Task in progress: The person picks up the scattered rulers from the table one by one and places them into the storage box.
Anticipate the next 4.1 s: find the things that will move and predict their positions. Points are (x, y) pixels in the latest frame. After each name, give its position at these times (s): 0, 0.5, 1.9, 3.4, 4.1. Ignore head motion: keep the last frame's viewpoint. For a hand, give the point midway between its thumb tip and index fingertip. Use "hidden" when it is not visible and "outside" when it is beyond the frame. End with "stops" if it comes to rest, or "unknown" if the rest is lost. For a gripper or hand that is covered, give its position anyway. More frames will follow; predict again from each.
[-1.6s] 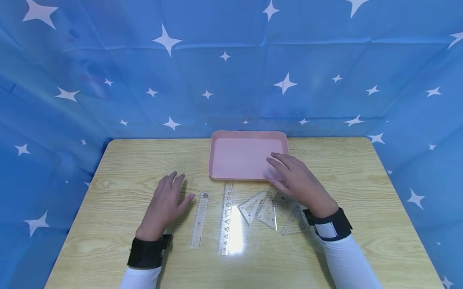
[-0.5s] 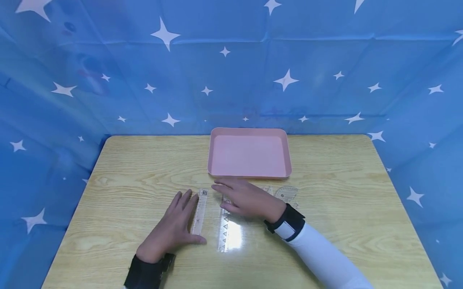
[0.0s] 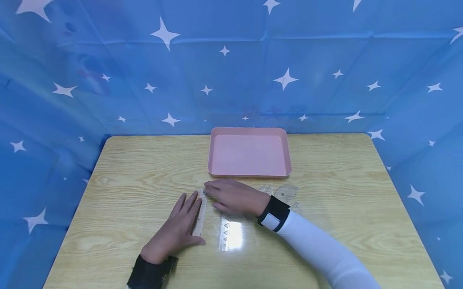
short clear straight ruler: (200, 217) (199, 215) (197, 198) (194, 199) (194, 200)
left hand: (203, 219) (202, 215) (191, 204) stops
right hand: (207, 196) (207, 197) (208, 192) (203, 186) (204, 189)

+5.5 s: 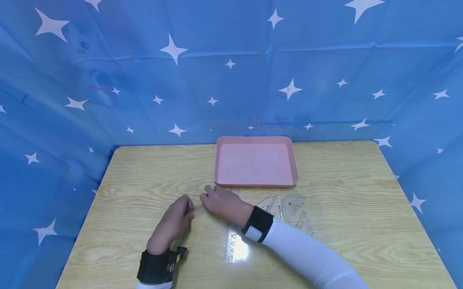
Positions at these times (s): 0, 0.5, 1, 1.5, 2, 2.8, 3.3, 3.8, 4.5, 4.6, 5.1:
short clear straight ruler: (198, 206) (203, 200) (215, 185) (228, 173) (240, 166) (249, 174) stops
left hand: (192, 211) (199, 204) (209, 188) (217, 181) (224, 172) (234, 173) (239, 177) (239, 178) (241, 170) (241, 168) (231, 175)
right hand: (209, 197) (215, 194) (223, 183) (237, 171) (248, 168) (257, 172) (259, 174) (260, 175) (259, 171) (258, 169) (247, 174)

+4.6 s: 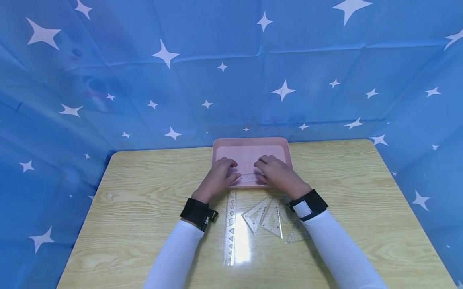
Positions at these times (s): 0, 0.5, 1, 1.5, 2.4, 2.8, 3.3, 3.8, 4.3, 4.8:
long clear stencil ruler: (231, 227) (231, 227) (231, 227) (230, 226) (225, 220) (225, 215) stops
left hand: (237, 170) (228, 177) (224, 194) (232, 218) (222, 217) (216, 213) (207, 217) (207, 219) (210, 216) (211, 215)
right hand: (254, 171) (243, 176) (236, 186) (228, 198) (228, 212) (227, 209) (228, 205) (230, 200) stops

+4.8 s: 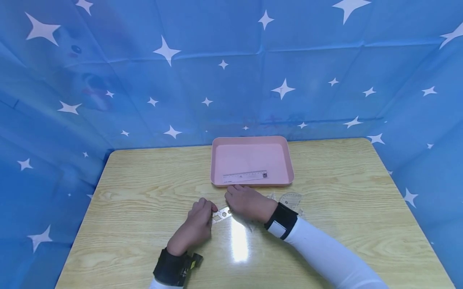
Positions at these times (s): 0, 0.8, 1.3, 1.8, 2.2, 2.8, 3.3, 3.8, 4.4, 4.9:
long clear stencil ruler: (222, 214) (221, 214) (219, 211) (225, 201) (234, 185) (244, 168) (248, 167) (249, 169) (249, 173) (250, 175)
left hand: (211, 214) (211, 213) (209, 210) (215, 200) (217, 191) (221, 171) (229, 168) (229, 168) (231, 170) (231, 173)
right hand: (230, 200) (229, 200) (229, 200) (238, 191) (250, 178) (259, 166) (264, 163) (264, 166) (263, 169) (264, 170)

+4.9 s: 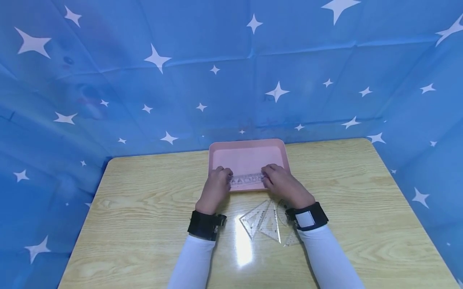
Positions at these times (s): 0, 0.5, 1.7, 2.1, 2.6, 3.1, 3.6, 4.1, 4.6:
left hand: (228, 177) (229, 178) (242, 179) (248, 202) (249, 222) (246, 223) (244, 220) (244, 216) (243, 209)
right hand: (261, 173) (262, 173) (256, 197) (255, 210) (254, 212) (253, 210) stops

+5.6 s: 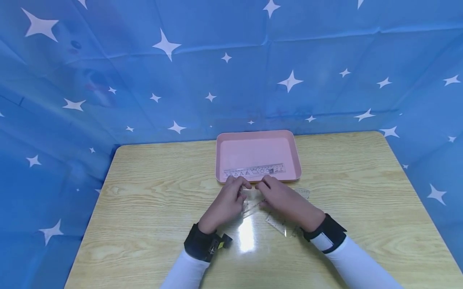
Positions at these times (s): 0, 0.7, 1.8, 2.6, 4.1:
clear triangular set square: (252, 201) (249, 194) (246, 170) (239, 155) (241, 148)
left hand: (246, 192) (242, 183) (245, 170) (235, 156) (234, 149)
right hand: (257, 196) (253, 191) (250, 169) (244, 153) (245, 144)

